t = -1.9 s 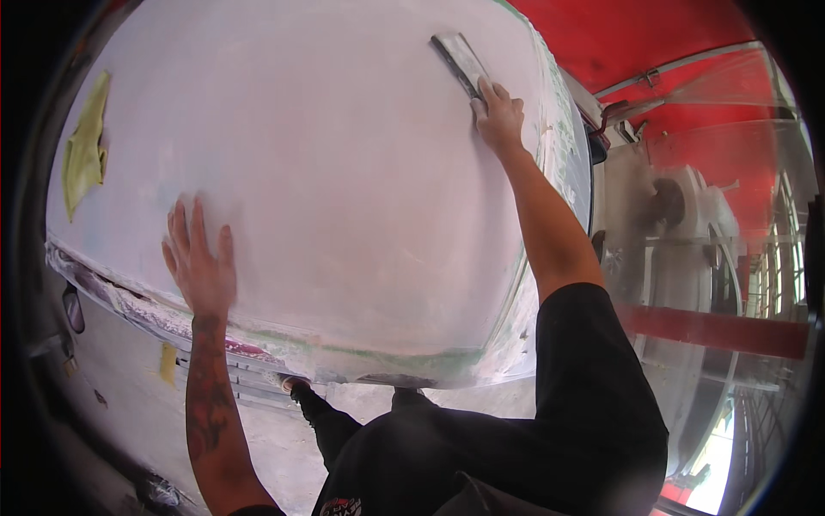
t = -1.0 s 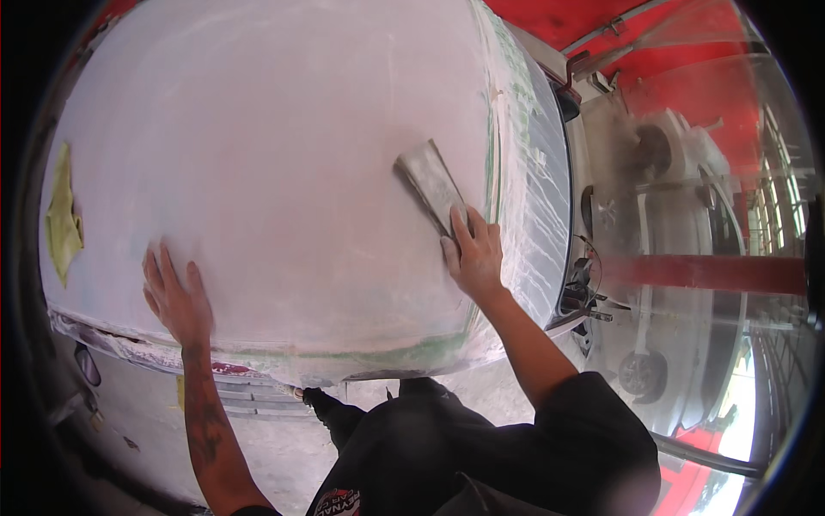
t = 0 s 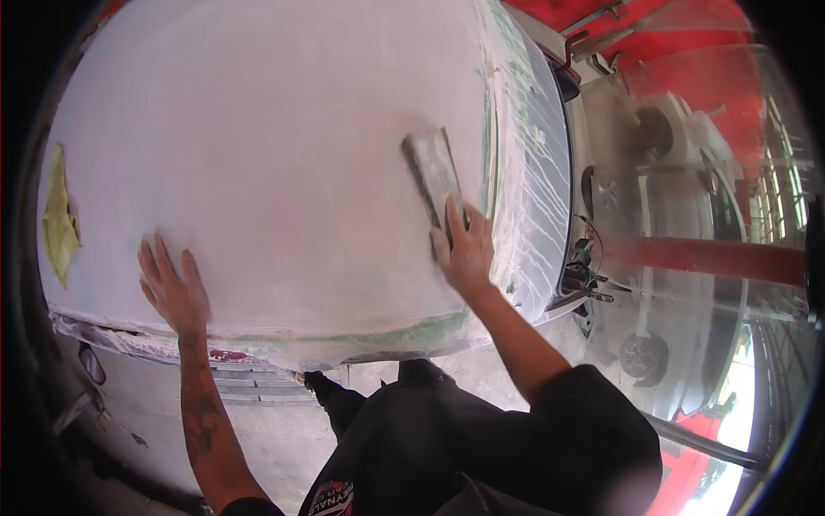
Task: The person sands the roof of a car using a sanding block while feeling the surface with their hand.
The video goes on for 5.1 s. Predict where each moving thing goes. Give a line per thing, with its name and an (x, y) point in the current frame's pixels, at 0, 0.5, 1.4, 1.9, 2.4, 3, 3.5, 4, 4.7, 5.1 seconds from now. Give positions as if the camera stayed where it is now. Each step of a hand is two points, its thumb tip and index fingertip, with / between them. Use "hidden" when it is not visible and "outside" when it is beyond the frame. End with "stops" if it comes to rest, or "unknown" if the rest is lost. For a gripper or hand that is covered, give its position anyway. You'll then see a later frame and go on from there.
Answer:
rectangular sanding block: (441, 191) (458, 161) (450, 120) (381, 143) (335, 210) (321, 213) (324, 188) (376, 82) (434, 191) (432, 70)
left hand: (183, 253)/(155, 234) (179, 249)/(152, 232) (185, 242)/(157, 223) (187, 243)/(156, 226) (184, 251)/(153, 235) (187, 242)/(156, 227) (331, 207)/(320, 169) (371, 97)/(378, 71) (418, 211)/(437, 176) (427, 75)/(428, 50)
right hand: (435, 233)/(449, 200) (447, 192)/(465, 164) (446, 150)/(454, 123) (416, 173)/(401, 147) (391, 230)/(354, 214) (373, 242)/(392, 192) (443, 294)/(466, 260) (444, 300)/(460, 268) (439, 307)/(452, 277) (437, 307)/(448, 277)

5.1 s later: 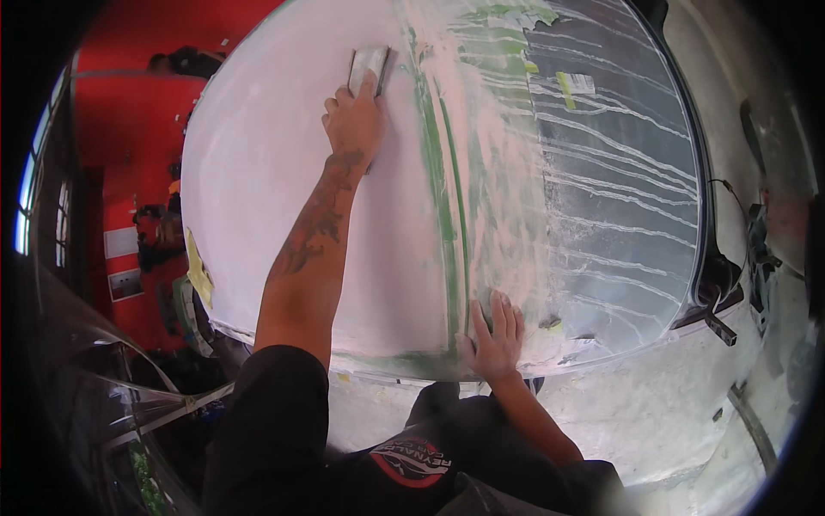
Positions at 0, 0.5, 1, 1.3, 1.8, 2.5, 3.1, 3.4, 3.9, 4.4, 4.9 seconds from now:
rectangular sanding block: (362, 103) (340, 83) (342, 75) (391, 210) (403, 204) (324, 181) (318, 187) (357, 254) (320, 214) (307, 176) (284, 159)
left hand: (378, 101)/(369, 75) (356, 86)/(349, 62) (361, 71)/(354, 51) (402, 213)/(396, 173) (415, 212)/(407, 176) (356, 207)/(346, 179) (333, 200)/(324, 170) (366, 270)/(363, 243) (333, 230)/(328, 202) (330, 181)/(318, 156) (314, 158)/(305, 140)
right hand: (461, 334)/(475, 303) (461, 340)/(474, 309) (460, 339)/(476, 310) (465, 339)/(479, 309) (463, 337)/(475, 308) (466, 334)/(478, 303) (472, 333)/(486, 303) (476, 330)/(489, 300) (477, 332)/(494, 301) (480, 333)/(499, 299) (485, 331)/(508, 295)

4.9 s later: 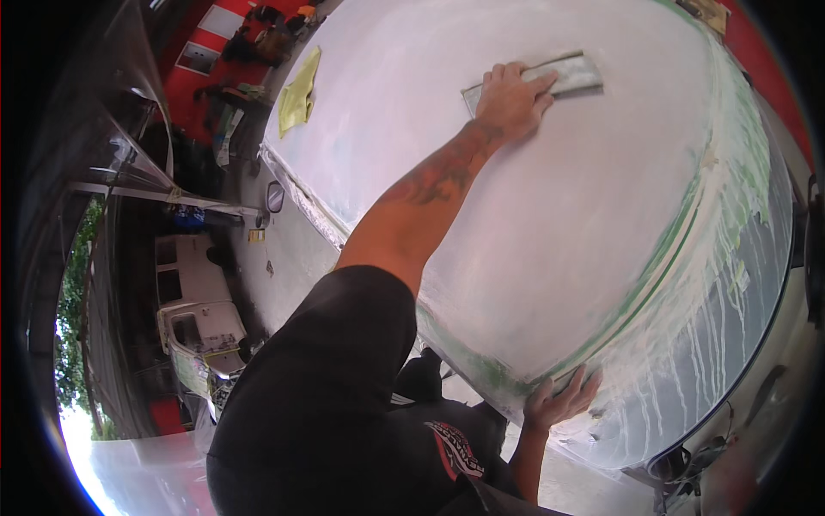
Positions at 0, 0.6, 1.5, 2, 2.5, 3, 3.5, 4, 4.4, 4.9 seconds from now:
rectangular sanding block: (531, 85) (545, 124) (537, 44) (529, 39) (512, 64) (509, 256) (498, 280) (479, 239) (465, 81) (483, 31)
left hand: (548, 111)/(553, 88) (549, 146)/(561, 122) (535, 69)/(540, 47) (523, 60)/(526, 39) (504, 82)/(511, 57) (495, 263)/(519, 242) (489, 279)/(510, 256) (469, 234)/(479, 205) (460, 109)/(461, 81) (488, 50)/(484, 30)
right hand: (549, 379)/(585, 365) (550, 379)/(584, 367) (538, 377)/(571, 365) stops

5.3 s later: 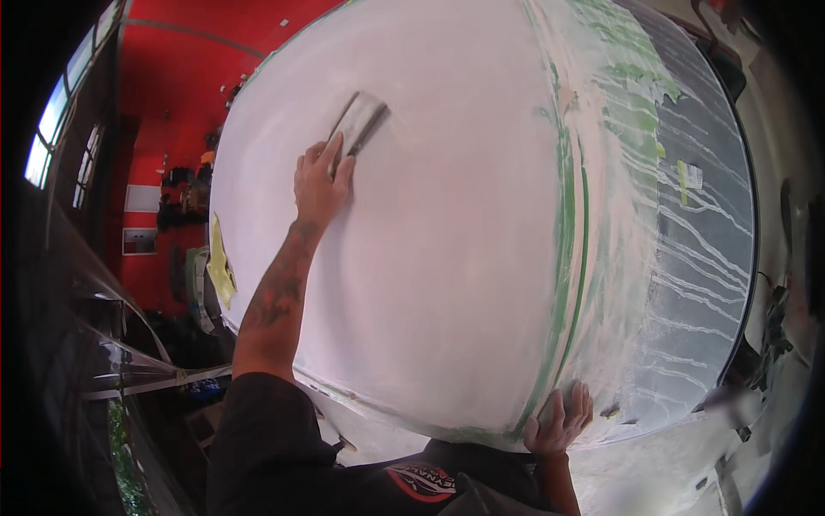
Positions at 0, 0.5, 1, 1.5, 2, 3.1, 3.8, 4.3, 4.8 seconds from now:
rectangular sanding block: (344, 142) (380, 120) (401, 128) (432, 151) (458, 180) (497, 265) (415, 213) (443, 236) (445, 301)
left hand: (347, 162)/(337, 138) (379, 142)/(370, 113) (400, 147)/(395, 114) (424, 166)/(422, 130) (455, 199)/(458, 159) (501, 283)/(496, 243) (438, 235)/(416, 203) (467, 250)/(446, 215) (457, 313)/(445, 282)
right hand: (530, 416)/(557, 390) (528, 419)/(554, 394) (527, 419)/(551, 396) (527, 417)/(549, 395) (524, 414)/(545, 392) (523, 407)/(543, 384) (527, 402)/(549, 376) (535, 400)/(559, 373) (537, 400)/(563, 374)

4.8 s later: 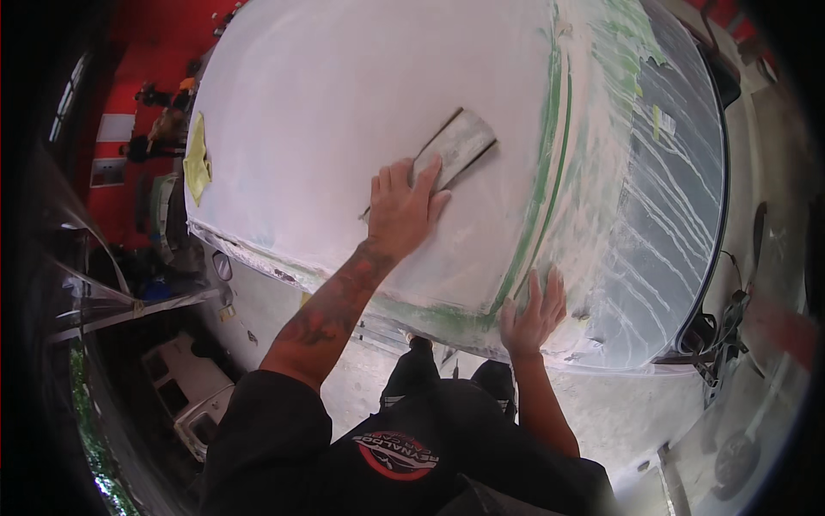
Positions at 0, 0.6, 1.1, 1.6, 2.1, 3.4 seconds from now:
rectangular sanding block: (431, 173) (362, 94) (418, 97) (387, 112) (380, 137) (327, 125)
left hand: (440, 188)/(434, 152) (393, 108)/(373, 83) (443, 112)/(423, 86) (406, 126)/(391, 98) (392, 150)/(376, 122) (342, 146)/(327, 123)

